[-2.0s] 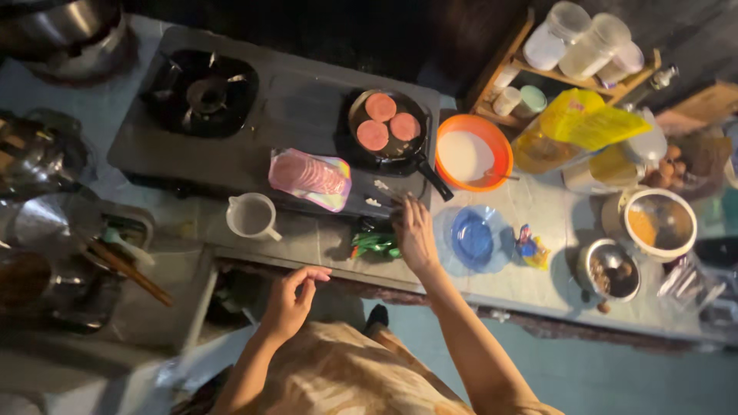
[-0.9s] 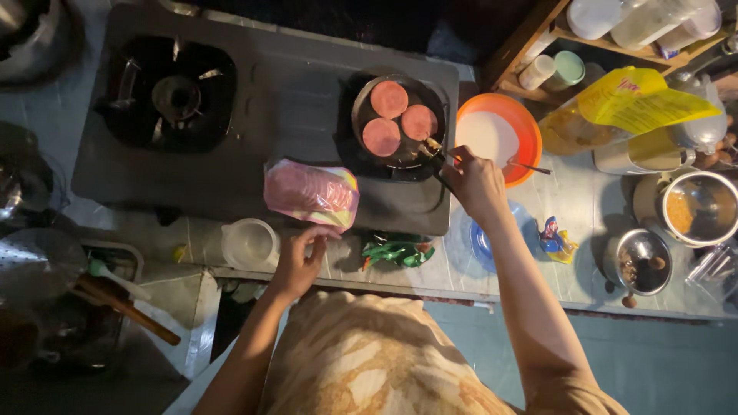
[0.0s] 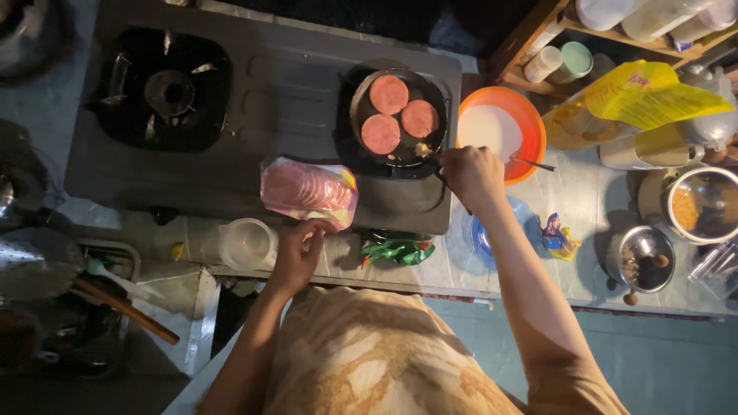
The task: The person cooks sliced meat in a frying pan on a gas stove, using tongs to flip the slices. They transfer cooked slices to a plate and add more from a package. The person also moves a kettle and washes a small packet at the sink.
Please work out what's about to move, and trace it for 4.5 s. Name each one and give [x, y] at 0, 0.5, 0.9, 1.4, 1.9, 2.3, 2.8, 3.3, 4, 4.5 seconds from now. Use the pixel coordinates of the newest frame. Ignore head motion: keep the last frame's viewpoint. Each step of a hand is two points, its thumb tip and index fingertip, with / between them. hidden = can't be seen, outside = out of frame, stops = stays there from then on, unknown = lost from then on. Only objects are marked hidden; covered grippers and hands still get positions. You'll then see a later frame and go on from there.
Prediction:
metal tongs: [436, 156] [436, 150] [430, 157] [438, 147] [436, 149] [430, 151] [418, 155] [416, 163] [426, 163] [432, 143]
right hand: [448, 161]/[446, 164] [449, 155]/[447, 160] [439, 166]/[437, 158] [447, 154]/[442, 152] [447, 159]/[442, 156] [437, 163]/[437, 155] [426, 162]/[424, 155] [428, 170]/[428, 162] [440, 164]/[436, 160] [445, 155]/[448, 153]

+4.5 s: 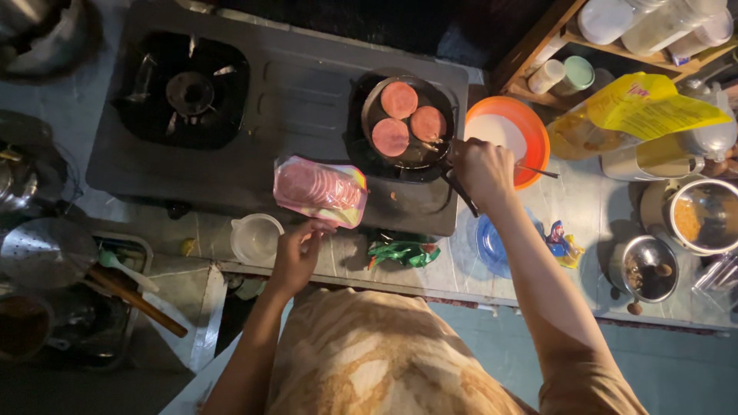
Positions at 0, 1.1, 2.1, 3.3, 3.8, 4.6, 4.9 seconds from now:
metal tongs: [442, 146] [447, 125] [451, 113] [441, 126] [416, 68] [453, 104] [448, 123]
left hand: [320, 232]/[330, 231] [313, 235]/[325, 232] [316, 233]/[326, 231] [317, 225]/[327, 223] [304, 237]/[316, 228] [319, 238]/[330, 232] [318, 240]/[330, 239]
right hand: [454, 158]/[457, 156] [453, 146]/[454, 131] [451, 132]/[461, 112] [448, 140]/[449, 127] [425, 79]/[437, 73] [460, 123]/[458, 103] [455, 140]/[446, 115]

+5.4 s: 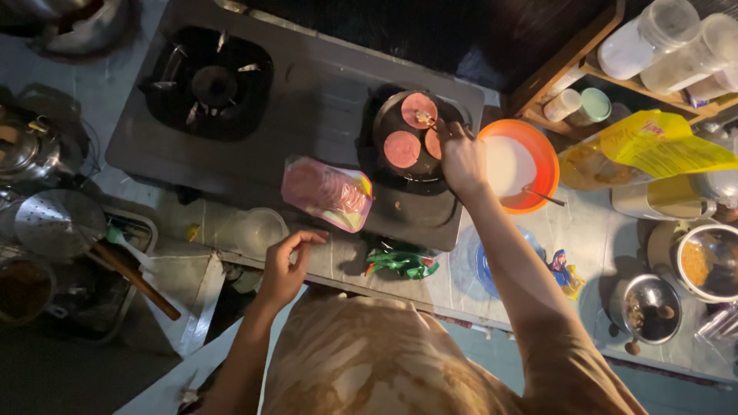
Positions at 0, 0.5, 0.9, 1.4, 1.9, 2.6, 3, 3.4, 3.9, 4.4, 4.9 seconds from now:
metal tongs: [435, 124] [419, 158] [427, 158] [436, 124] [433, 183] [428, 240] [428, 240] hidden hidden hidden hidden
left hand: [310, 242]/[321, 241] [319, 242]/[330, 243] [314, 244]/[326, 244] [318, 245]/[330, 243] [311, 251]/[322, 248] [329, 390]/[338, 379] outside outside outside outside outside
right hand: [447, 141]/[440, 119] [432, 180]/[425, 152] [436, 178]/[429, 161] [440, 137]/[444, 121] [447, 205]/[450, 185] [407, 284]/[395, 273] [341, 408]/[344, 401] outside outside outside outside

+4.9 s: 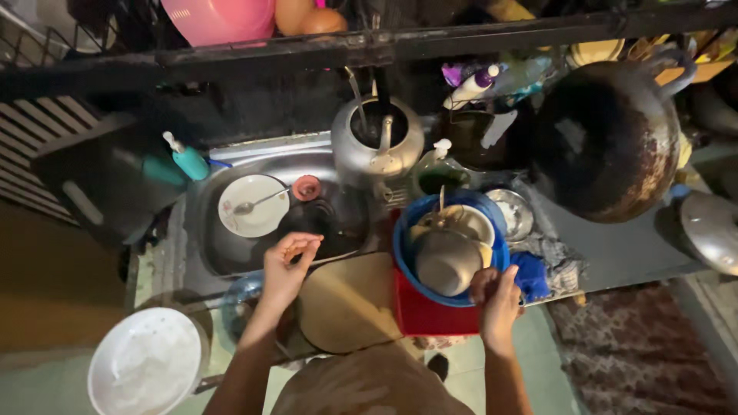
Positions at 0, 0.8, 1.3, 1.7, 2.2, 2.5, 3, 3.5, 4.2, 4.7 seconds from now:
left hand: [315, 245]/[316, 241] [286, 228]/[302, 231] [291, 236]/[300, 236] [288, 235]/[299, 237] [277, 243]/[285, 240] [277, 250]/[283, 248] [279, 243]/[288, 244] [279, 242]/[287, 244] [296, 104]/[286, 97] [290, 98]/[287, 82]
right hand: [517, 270]/[478, 291] [476, 250]/[440, 270] [468, 253]/[436, 277] [464, 247]/[433, 271] [461, 245]/[425, 267] [458, 247]/[425, 269] [451, 250]/[422, 270] [449, 248]/[421, 267] [448, 255]/[421, 276] [420, 264]/[399, 286]

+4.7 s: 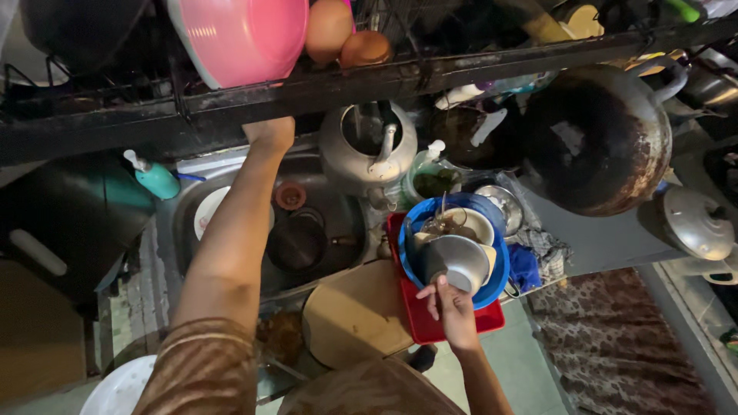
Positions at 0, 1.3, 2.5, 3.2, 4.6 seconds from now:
large aluminium kettle: [368, 144] [381, 156] [340, 212] [463, 305] outside
left hand: [282, 101]/[278, 84] [402, 133]/[398, 137] [346, 178]/[341, 187] [489, 295]/[445, 274] outside
right hand: [443, 277]/[421, 299] [477, 173]/[449, 196] [369, 147]/[373, 128] [612, 210]/[538, 235] outside

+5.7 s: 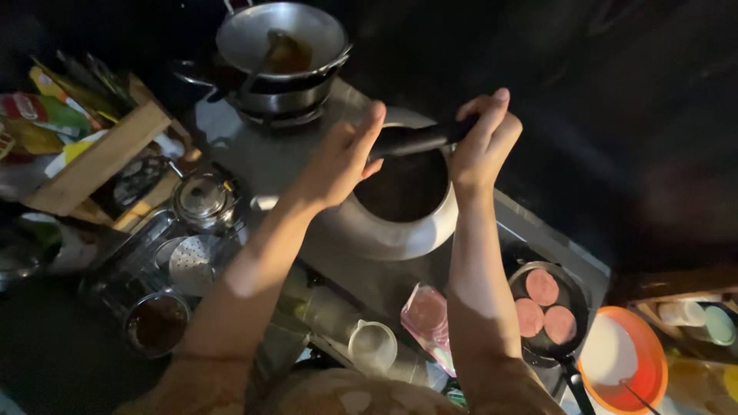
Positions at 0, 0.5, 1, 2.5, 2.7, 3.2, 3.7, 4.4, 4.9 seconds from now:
large aluminium kettle: [394, 188] [384, 172] [383, 180] stops
aluminium kettle lid with black knob: outside outside outside outside outside outside [238, 378] [400, 155] [385, 140]
left hand: [377, 111]/[341, 159] [364, 83]/[330, 126] [315, 224]/[305, 240] [319, 276]/[321, 292] [351, 342]/[356, 347] outside outside outside outside
right hand: [504, 94]/[458, 125] [480, 80]/[445, 108] [504, 168]/[493, 159] [497, 392]/[513, 374] [410, 414]/[413, 396] outside outside [405, 150]/[420, 138] [387, 123]/[402, 106]

